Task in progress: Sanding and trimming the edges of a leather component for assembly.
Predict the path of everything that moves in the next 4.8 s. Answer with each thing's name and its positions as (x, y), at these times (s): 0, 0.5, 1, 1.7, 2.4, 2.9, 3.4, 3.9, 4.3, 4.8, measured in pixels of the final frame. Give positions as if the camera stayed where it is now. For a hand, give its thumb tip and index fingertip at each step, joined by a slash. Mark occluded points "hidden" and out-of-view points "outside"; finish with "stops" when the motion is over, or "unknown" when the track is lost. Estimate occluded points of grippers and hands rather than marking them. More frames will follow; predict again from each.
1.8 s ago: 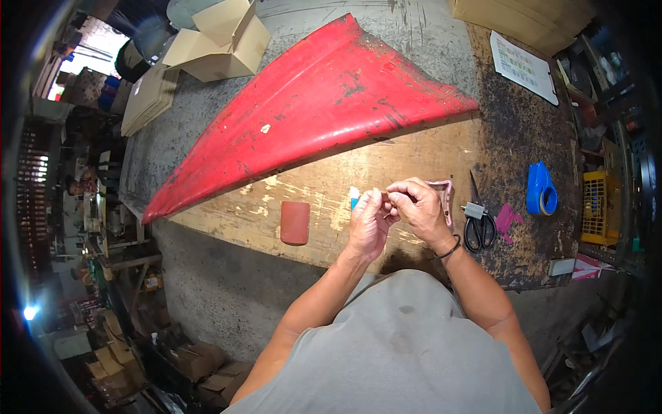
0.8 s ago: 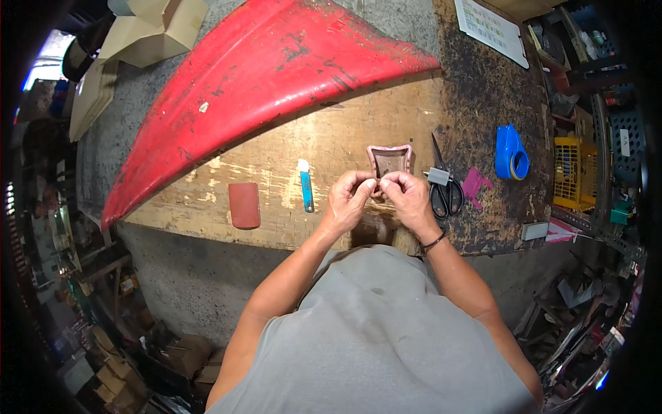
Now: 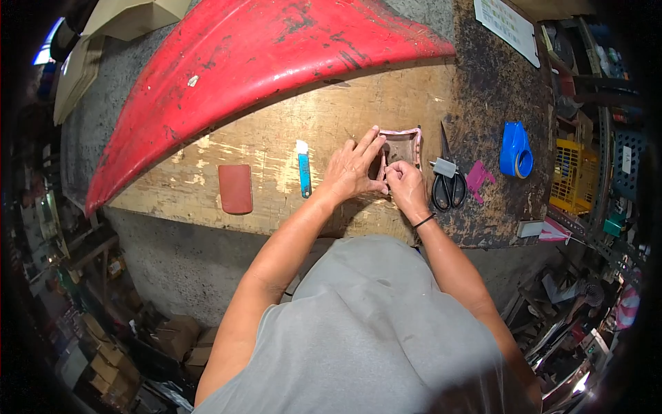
gray roller with axle: (445, 168) (445, 168) (445, 168) (441, 166) (439, 165) (394, 167) (396, 168) (399, 178) (400, 173) (405, 173)
left hand: (380, 191)/(381, 137) (381, 191)/(381, 138) (380, 191)/(381, 137) (370, 171)/(370, 134) (368, 169)/(365, 132) (372, 181)/(361, 127) (376, 183)/(365, 127) (391, 199)/(387, 160) (394, 186)/(395, 161) (394, 184)/(395, 163)
right hand: (390, 170)/(389, 172) (390, 169)/(386, 173) (387, 168)/(385, 172) (445, 163)/(447, 156) (436, 175)/(443, 156) (397, 179)/(400, 160) (401, 179)/(401, 159) (400, 192)/(403, 168) (402, 184)/(404, 163) (413, 181)/(419, 159)

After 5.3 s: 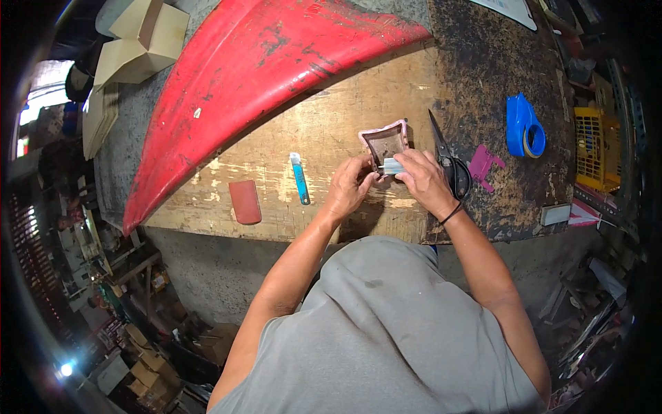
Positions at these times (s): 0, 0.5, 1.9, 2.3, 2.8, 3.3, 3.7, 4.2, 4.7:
left hand: (372, 174)/(369, 158) (372, 173)/(369, 165) (373, 172)/(369, 159) (372, 168)/(372, 157) (375, 177)/(377, 168) (374, 173)/(372, 167) (361, 165)/(363, 162) (388, 173)/(383, 154) (390, 173)/(385, 154)
right hand: (401, 176)/(398, 157) (398, 176)/(394, 157) (386, 179)/(385, 156) (384, 178)/(384, 155) (387, 183)/(381, 157) (402, 169)/(411, 141) (430, 170)/(431, 158) (415, 166)/(415, 160) (417, 168)/(416, 161)

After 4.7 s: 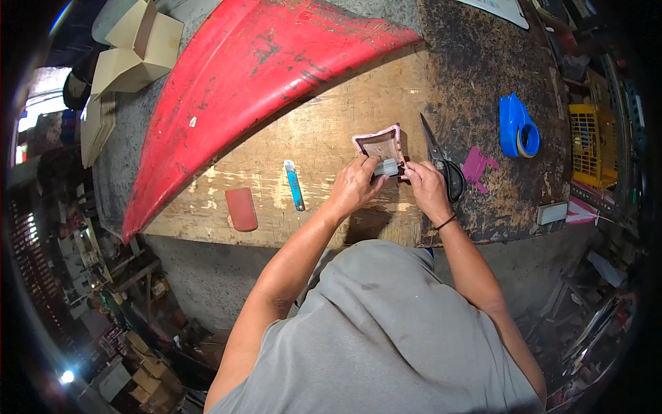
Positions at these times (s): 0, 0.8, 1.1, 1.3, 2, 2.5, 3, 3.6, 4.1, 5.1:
gray roller with axle: (386, 168) (385, 168) (383, 169) (382, 169) (382, 169) (382, 169) (382, 168) (385, 167) (386, 166) (374, 156)
left hand: (383, 177)/(377, 159) (364, 178)/(363, 160) (358, 177)/(360, 168) (362, 177)/(366, 172) (365, 175)/(363, 169) (362, 175)/(364, 167) (365, 173)/(364, 168) (373, 182)/(352, 148) (373, 187)/(353, 132) (354, 167)/(349, 139)
right hand: (410, 172)/(409, 165) (391, 178)/(387, 150) (389, 180)/(381, 158) (389, 179)/(383, 161) (389, 177)/(383, 159) (387, 178)/(384, 160) (387, 178)/(383, 161) (393, 177)/(382, 145) (392, 124)/(381, 85) (398, 180)/(402, 173)

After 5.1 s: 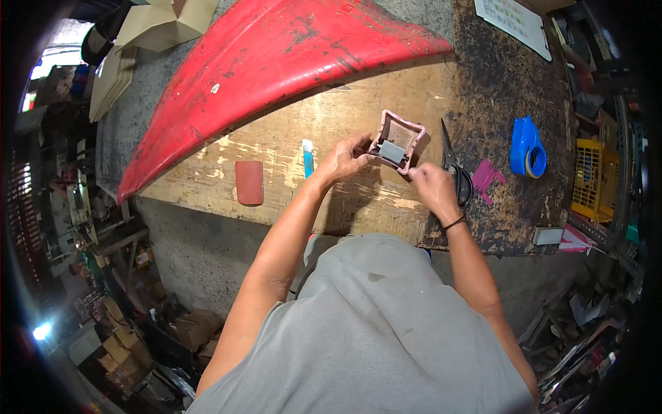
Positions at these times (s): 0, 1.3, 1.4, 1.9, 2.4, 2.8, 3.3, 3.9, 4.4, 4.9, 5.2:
pink square frame housing: (397, 143) (377, 167) (376, 165) (374, 164) (376, 170) stops
gray roller with axle: (391, 152) (363, 161) (362, 160) (363, 160) (365, 168) (364, 169) (362, 170) (364, 168) (362, 167) (365, 166) (368, 168)
left hand: (370, 160)/(369, 132) (359, 170)/(345, 153) (361, 165)/(346, 144) (319, 152)/(310, 138) (244, 142)/(233, 127) (361, 151)/(353, 147) (361, 151)/(348, 136) (307, 147)/(288, 134) (216, 169)/(190, 156) (319, 190)/(295, 148) (336, 184)/(317, 143)
right hand: (410, 179)/(415, 173) (387, 181)/(397, 181) (388, 182)/(398, 181) (390, 179)/(399, 177) (395, 181)/(402, 176) (396, 182)/(403, 177) (394, 181)/(401, 176) (395, 180)/(402, 175) (394, 179)/(400, 173) (396, 180)/(402, 175) (399, 180)/(405, 176)

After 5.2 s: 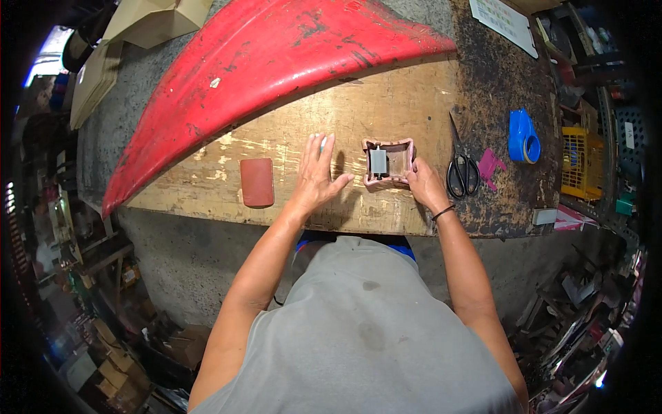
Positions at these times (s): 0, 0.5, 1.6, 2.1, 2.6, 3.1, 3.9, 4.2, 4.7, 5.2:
pink square frame housing: (389, 162) (390, 163) (392, 158) (389, 162) (385, 163) (412, 138) stops
gray roller with axle: (378, 161) (380, 162) (381, 159) (379, 160) (421, 164) (441, 146) (308, 174) (266, 165) (268, 143) (274, 135)
small black bushing: hidden hidden hidden hidden hidden (313, 162) (239, 148) (253, 146) (270, 139) (274, 137)
left hand: (350, 179)/(331, 137) (272, 136)/(250, 107) (376, 189)/(376, 138) (370, 154)/(369, 144) (368, 176)/(364, 180) (306, 153)/(306, 149) (224, 138)/(238, 154) (240, 133)/(250, 152) (262, 124)/(267, 146) (265, 119)/(271, 139)
right hand: (410, 172)/(414, 168) (410, 173)/(415, 169) (376, 162)/(388, 166) (374, 170)/(383, 157) (413, 167)/(419, 164) (433, 148)/(436, 141) (298, 185)/(306, 157) (266, 176)/(263, 149) (270, 156)/(266, 127) (276, 148)/(271, 120)

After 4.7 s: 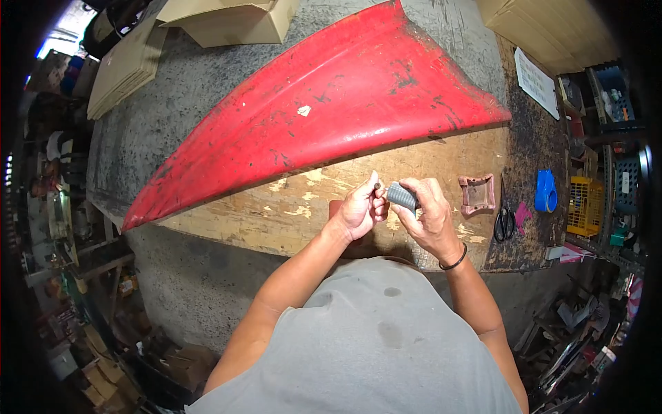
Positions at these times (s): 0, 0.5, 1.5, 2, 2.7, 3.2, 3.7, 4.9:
gray roller with axle: (401, 197) (404, 189) (411, 197) (408, 192) (417, 184) (407, 189) (404, 189) (406, 183)
small black bushing: (378, 186) (384, 186) hidden hidden (391, 182) (391, 182) hidden hidden
left hand: (370, 170)/(375, 192) (377, 166)/(382, 187) (392, 191)/(397, 191) (393, 189)/(395, 193) (371, 176)/(367, 175) (305, 178)/(303, 177) (308, 179)/(306, 179) (314, 178)/(308, 179)
right hand: (398, 208)/(404, 182) (401, 200)/(406, 176) (406, 204)/(416, 188) (405, 199)/(414, 184) (417, 187)/(421, 176) (404, 194)/(412, 180) (402, 194)/(411, 184) (405, 188)/(410, 174)

